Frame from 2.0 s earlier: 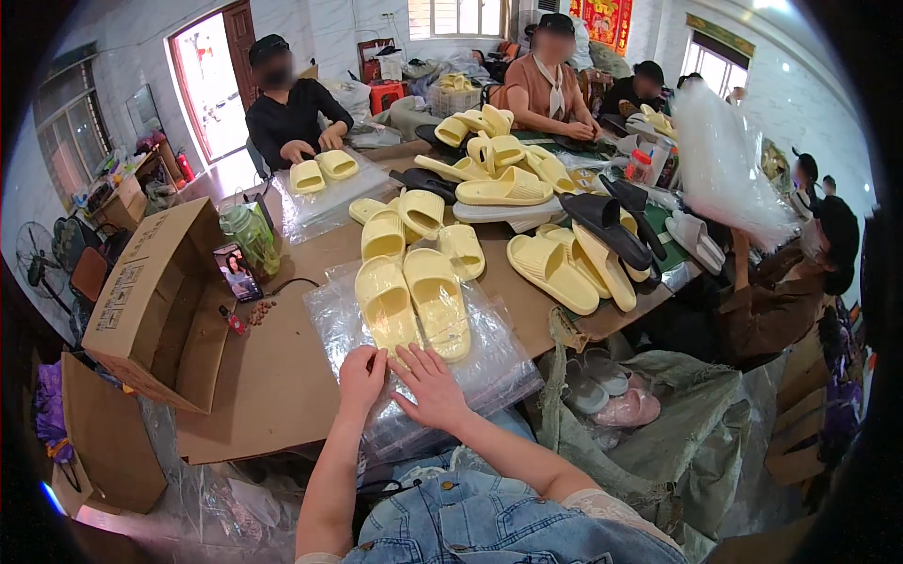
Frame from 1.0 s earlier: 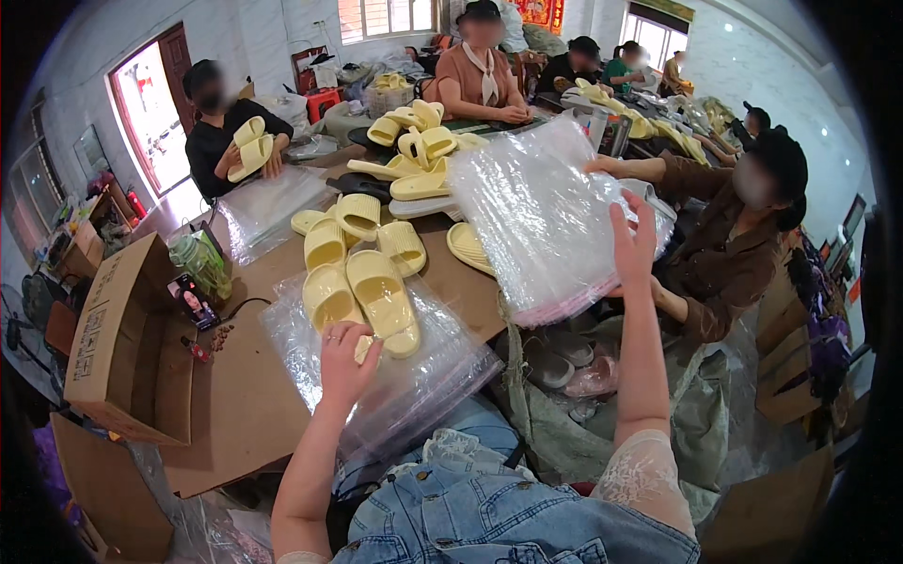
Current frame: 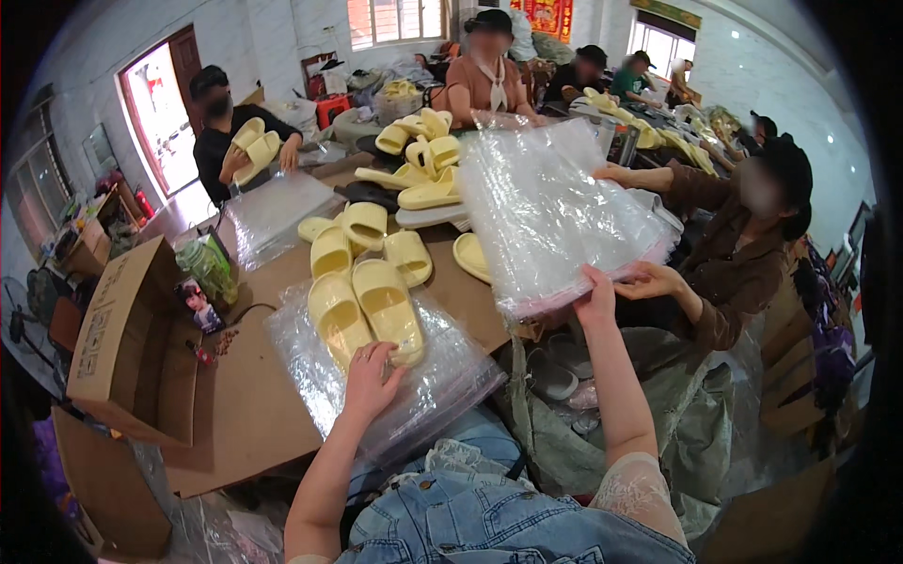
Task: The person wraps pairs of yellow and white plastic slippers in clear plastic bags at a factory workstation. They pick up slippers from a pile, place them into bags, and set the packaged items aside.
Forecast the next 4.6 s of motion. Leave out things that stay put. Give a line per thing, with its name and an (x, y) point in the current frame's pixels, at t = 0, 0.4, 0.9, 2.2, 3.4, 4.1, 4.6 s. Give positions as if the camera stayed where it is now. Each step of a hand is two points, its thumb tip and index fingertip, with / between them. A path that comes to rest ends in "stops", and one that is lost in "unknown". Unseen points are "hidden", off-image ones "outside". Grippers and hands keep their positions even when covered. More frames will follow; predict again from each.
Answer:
bagged pair of yellow slippers: (365, 317) (364, 321) (364, 321) (364, 321) (364, 321) (381, 291) (400, 277)
stack of clear plastic bags: (557, 216) (558, 227) (548, 260) (346, 345) (310, 355) (325, 372) (323, 375)
left hand: (402, 369)/(392, 348) (435, 322)/(427, 302) (453, 254)/(505, 244) (229, 393)/(268, 367) (254, 411)/(276, 401) (264, 413)/(280, 406) (265, 410)/(279, 405)
right hand: (585, 266)/(581, 258) (596, 276)/(595, 269) (596, 315)/(589, 309) (391, 406)/(390, 413) (385, 433)/(375, 414) (393, 305)/(408, 298) (426, 261)/(434, 261)

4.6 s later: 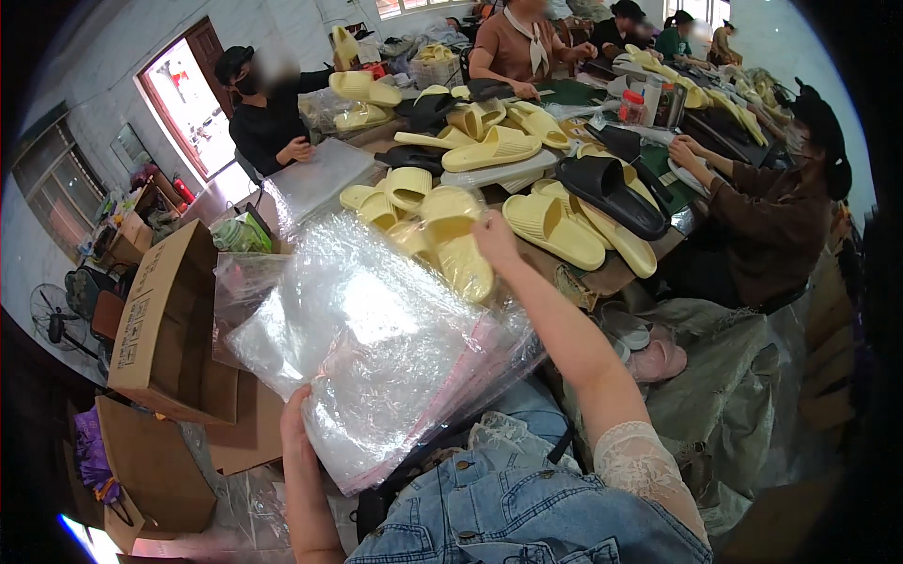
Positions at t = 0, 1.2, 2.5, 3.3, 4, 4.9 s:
bagged pair of yellow slippers: (446, 243) (627, 376) (484, 221) stops
stack of clear plastic bags: (370, 345) (376, 352) (352, 340) (413, 336) (401, 322) (411, 321)
yellow slipper: (408, 188) (408, 188) (408, 188) (408, 188) (410, 191) (399, 166)
left hand: (310, 384)/(325, 378) (307, 387)/(324, 379) (311, 430)/(319, 424) (353, 368)/(331, 355) (369, 356)/(327, 323) (423, 374)/(409, 324)
right hand: (474, 224)/(483, 225) (629, 389)/(645, 351) (412, 312)/(405, 278) (500, 257)/(504, 222) (387, 225)/(378, 209) (388, 144)/(381, 137)

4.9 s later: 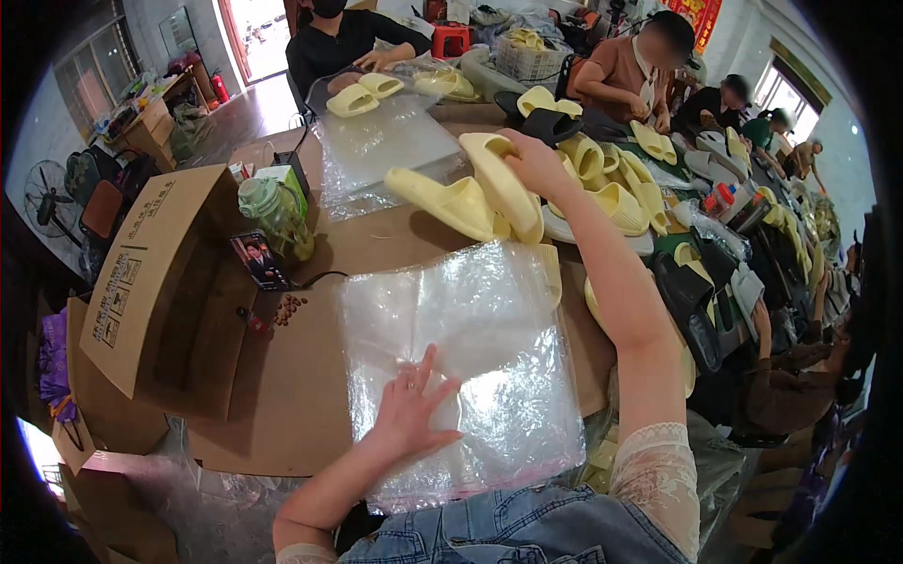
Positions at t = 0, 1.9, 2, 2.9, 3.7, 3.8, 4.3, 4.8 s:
stack of clear plastic bags: (460, 374) (458, 346) (463, 348) (443, 344) stops
pair of black slippers: (687, 293) (687, 293) (687, 293) (681, 303) (592, 347) (594, 353) (579, 349) (647, 357)
yellow slipper: (502, 185) (509, 206) stops
left hand: (456, 433)/(457, 377) (378, 356)/(344, 320) (385, 363)/(345, 321) (466, 426)/(462, 376) stops
right hand: (505, 156)/(496, 141) (530, 351)/(539, 326) (540, 362)/(547, 334) (695, 305)/(710, 288) (615, 348)/(609, 329) (616, 361)/(608, 345) (587, 351)/(586, 332) (648, 364)/(650, 345)

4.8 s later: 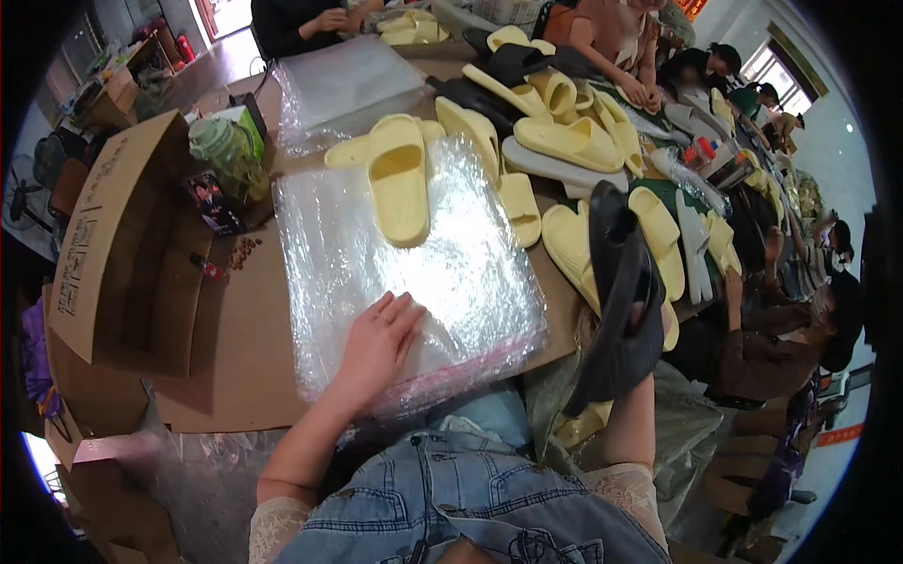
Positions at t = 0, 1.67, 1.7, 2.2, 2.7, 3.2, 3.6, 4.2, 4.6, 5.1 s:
pair of black slippers: (621, 296) (467, 383) (463, 385) (493, 348) (516, 312) (671, 326) (666, 424) (572, 382) (587, 369) (586, 404)
single clear plastic bag: (412, 275) (481, 412) (480, 415) (506, 336) (524, 320) (652, 324) (668, 423) (577, 393) (587, 381) (589, 408)
green woven sack: (663, 437) (663, 437) (663, 437) (663, 437) (663, 437) (663, 437) (663, 437) (673, 473) (671, 466) (652, 458)
left hand: (413, 332)/(422, 309) (508, 427)/(531, 409) (509, 432)/(533, 415) (410, 387)/(416, 360) (417, 434)/(430, 395) (485, 483)/(514, 433) (536, 433)/(570, 427) (516, 460)/(542, 458) (507, 468)/(523, 463) (509, 462)/(530, 459)
right hand: (621, 304)/(624, 284) (476, 387)/(484, 384) (476, 387)/(484, 384) (498, 322)/(514, 318) (548, 295)/(542, 289) (671, 340)/(682, 318) (672, 423)/(683, 411) (540, 412)/(536, 393) (556, 409)/(554, 385) (514, 412)/(509, 417)

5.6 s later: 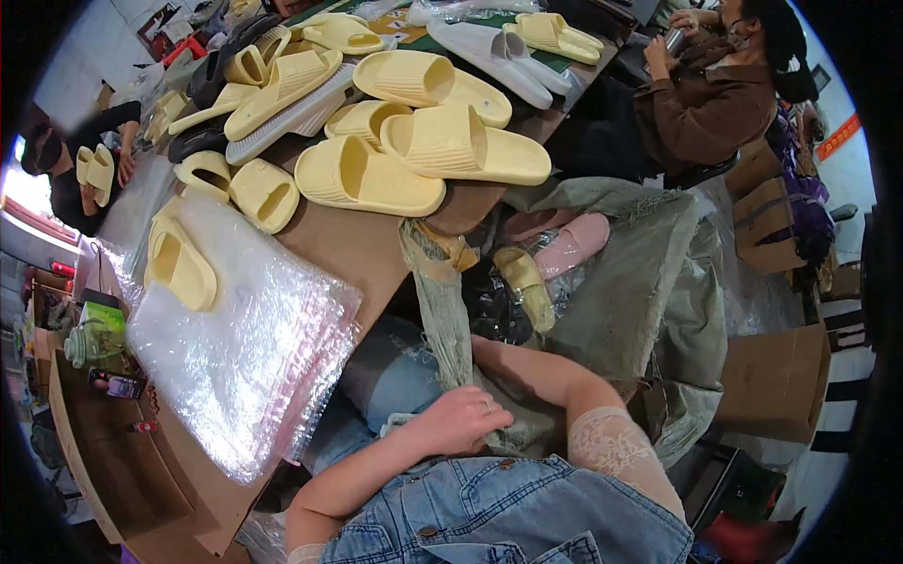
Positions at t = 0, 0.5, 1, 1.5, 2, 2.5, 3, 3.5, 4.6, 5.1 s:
green woven sack: (578, 310) (570, 300) (560, 309) (566, 310) (568, 319) (548, 299) (551, 333) (534, 331) (528, 304) (527, 305)
left hand: (477, 438)/(505, 420) (456, 373)/(480, 322) (455, 393)/(477, 375) (473, 391)/(490, 370) (476, 388)/(480, 380) (472, 391)/(478, 361) (474, 386)/(487, 375) (492, 384)/(495, 376) (494, 369)/(498, 362) (492, 369)/(491, 367)
right hand: (435, 341)/(429, 349) (482, 360)/(478, 363) (549, 218)/(551, 206) (570, 224)/(578, 189) (616, 205)/(608, 199) (616, 134)/(606, 133) (560, 269)/(570, 269) (566, 275)/(571, 275) (534, 300)/(542, 300) (531, 313)/(540, 310)

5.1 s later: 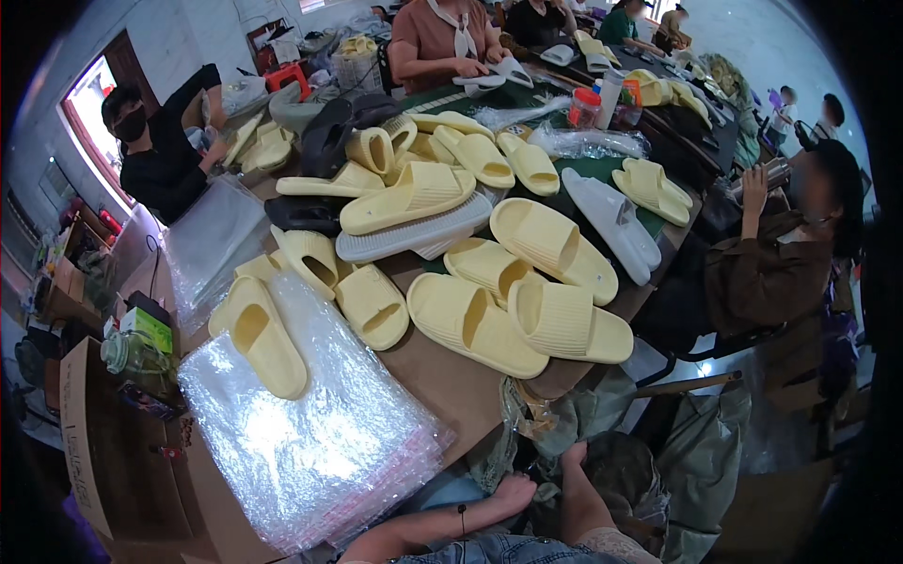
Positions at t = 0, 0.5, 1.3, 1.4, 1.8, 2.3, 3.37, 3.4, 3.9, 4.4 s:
green woven sack: (564, 437) (598, 428) (579, 447) (577, 450) (590, 441) (581, 452) (613, 435) (615, 434) (616, 434) (607, 442)
left hand: (522, 490)/(522, 489) (538, 508)/(549, 491) (503, 501)/(516, 487) (505, 507)/(521, 497) (506, 518)/(538, 501) (517, 551)/(555, 541) (508, 558)/(537, 544) (511, 558)/(541, 543) (521, 551)/(551, 540) (517, 554)/(549, 541)
right hand: (562, 440)/(570, 438) (694, 308)/(685, 299) (650, 364)/(662, 356) (652, 359)/(662, 348) (664, 351)/(690, 335) (641, 393)/(640, 396) (710, 337)/(712, 328) (725, 338)/(727, 329) (733, 371)/(747, 366) (713, 362)/(725, 356)

